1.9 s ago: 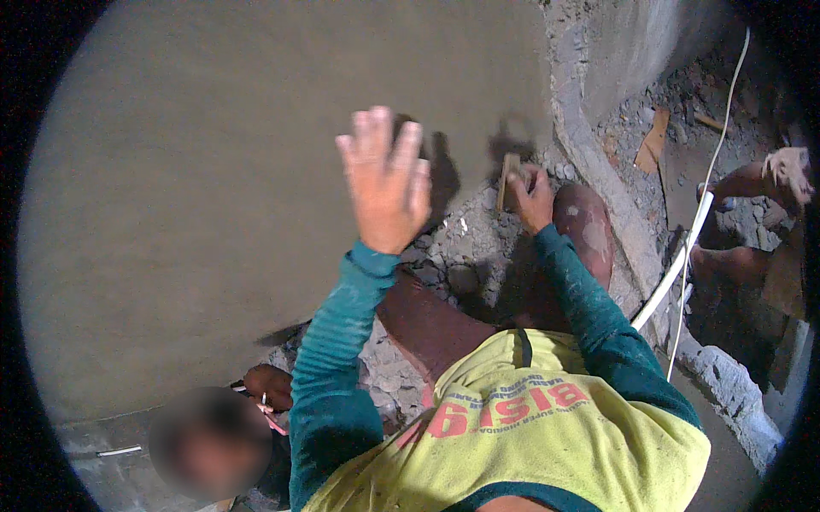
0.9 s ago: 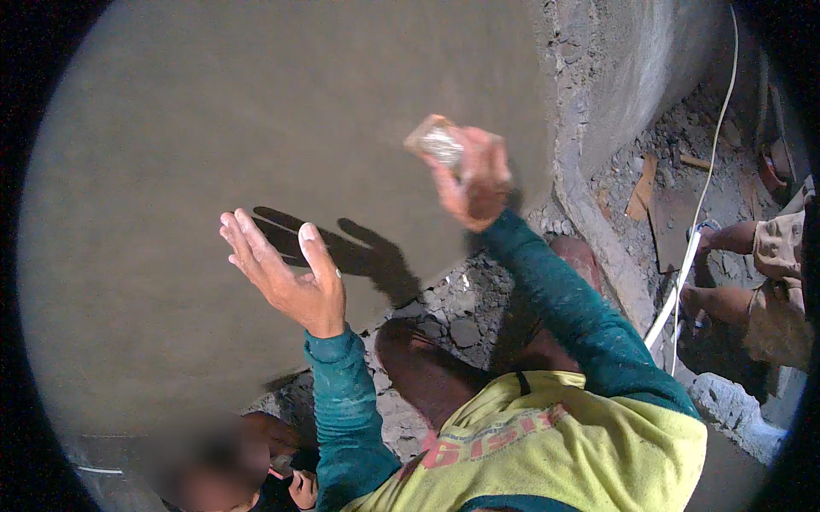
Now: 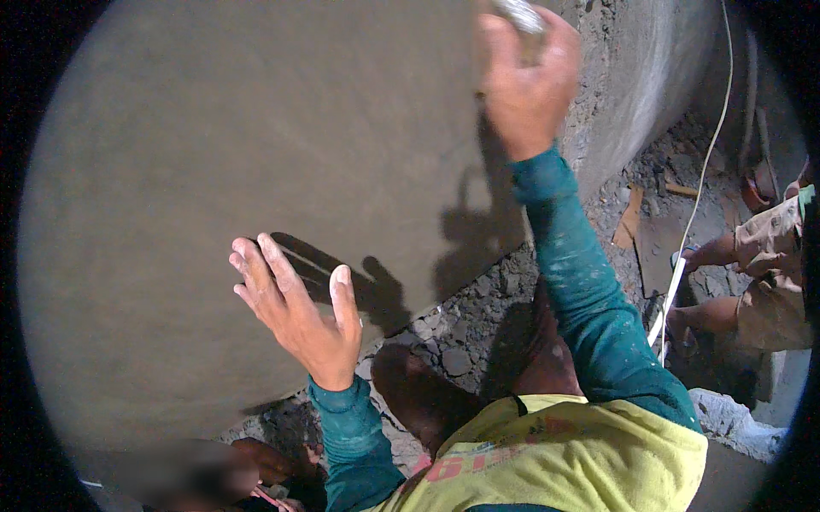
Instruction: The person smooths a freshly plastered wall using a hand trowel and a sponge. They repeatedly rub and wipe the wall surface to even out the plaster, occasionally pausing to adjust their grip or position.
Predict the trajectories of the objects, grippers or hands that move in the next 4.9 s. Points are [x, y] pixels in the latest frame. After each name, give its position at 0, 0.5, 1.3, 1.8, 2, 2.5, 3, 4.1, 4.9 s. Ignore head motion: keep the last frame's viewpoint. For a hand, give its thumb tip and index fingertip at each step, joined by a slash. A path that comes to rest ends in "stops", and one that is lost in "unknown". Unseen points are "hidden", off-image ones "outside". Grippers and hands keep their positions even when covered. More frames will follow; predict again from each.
small wooden hand float: [511, 23] [410, 87] [530, 53] [486, 60] outside [521, 12] outside hidden outside
left hand: [334, 268]/[262, 237] [334, 275]/[260, 242] [337, 278]/[262, 245] [341, 270]/[267, 239] [342, 268]/[266, 237] [353, 277]/[268, 246] [348, 271]/[275, 241] [364, 274]/[292, 243] [356, 275]/[280, 247]
right hand: [467, 41]/[514, 17] [412, 99]/[444, 64] [504, 60]/[530, 39] [474, 51]/[500, 26] outside [507, 13]/outside unknown

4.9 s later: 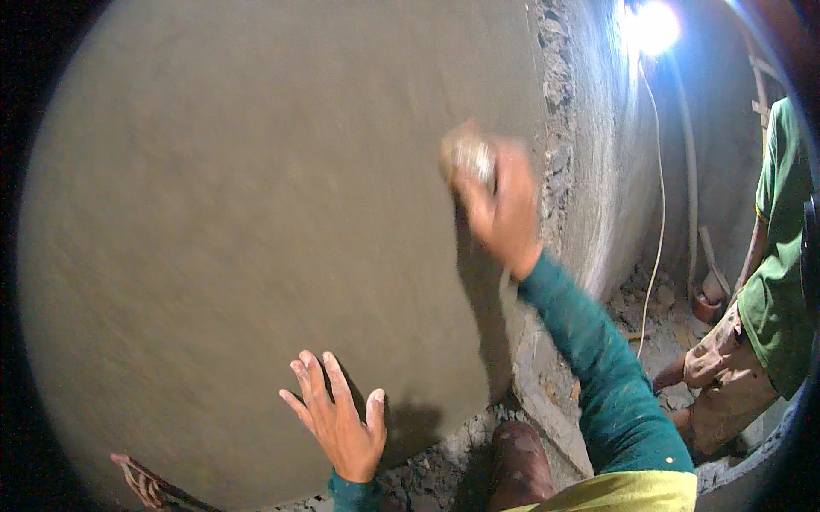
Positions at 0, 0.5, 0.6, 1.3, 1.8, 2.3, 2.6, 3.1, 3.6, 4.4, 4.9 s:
small wooden hand float: [468, 159] [435, 149] [428, 147] [390, 95] [368, 211] [327, 72] [282, 142] [208, 4] [114, 143] [62, 131] [77, 99]
left hand: [383, 395]/[333, 356] [389, 390]/[338, 350] [382, 397]/[331, 356] [388, 389]/[338, 349] [387, 390]/[337, 349] [396, 388]/[348, 347] [390, 389]/[341, 349] [408, 384]/[360, 342] [404, 381]/[354, 342] [405, 390]/[358, 348] [407, 391]/[365, 348]
right hand: [477, 162]/[500, 136] [469, 5]/outside [448, 157]/[460, 118] [383, 127]/[411, 97] [359, 221]/[365, 171] [310, 105]/[329, 59] [273, 166]/[275, 117] [199, 38]/outside [135, 139]/[133, 100] [60, 129]/[86, 93] [70, 118]/[94, 79]

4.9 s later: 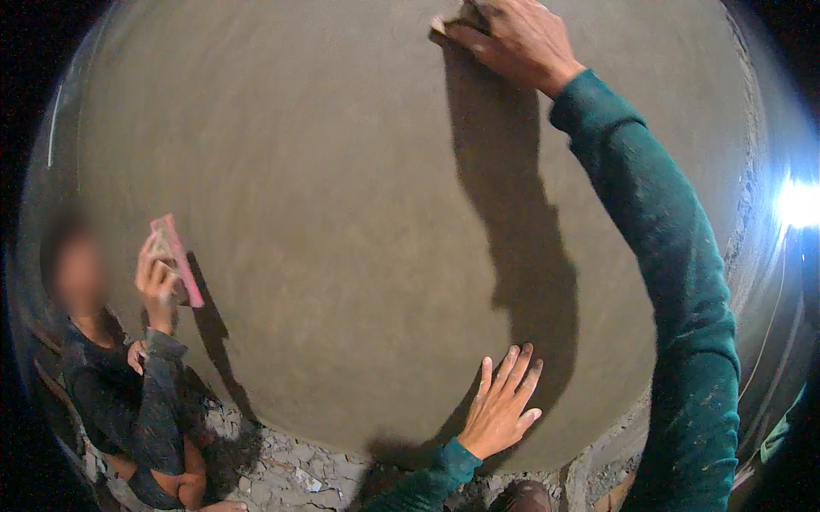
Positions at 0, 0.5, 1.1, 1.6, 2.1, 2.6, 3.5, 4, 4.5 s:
small wooden hand float: [456, 19] [386, 87] [421, 7] [503, 4] [624, 41] outside outside outside outside
left hand: [538, 411]/[536, 362] [540, 412]/[537, 364] [554, 378]/[545, 337] [610, 319]/[606, 288] [636, 281]/[635, 257] [635, 241]/[634, 220] [510, 152]/[510, 130] [338, 113]/[340, 97] [190, 138]/[193, 125]
right hand: [445, 27]/[476, 22] [404, 86]/[418, 62] [414, 25]/[432, 14] [504, 20]/[513, 14] [625, 56]/[629, 48] outside outside outside outside

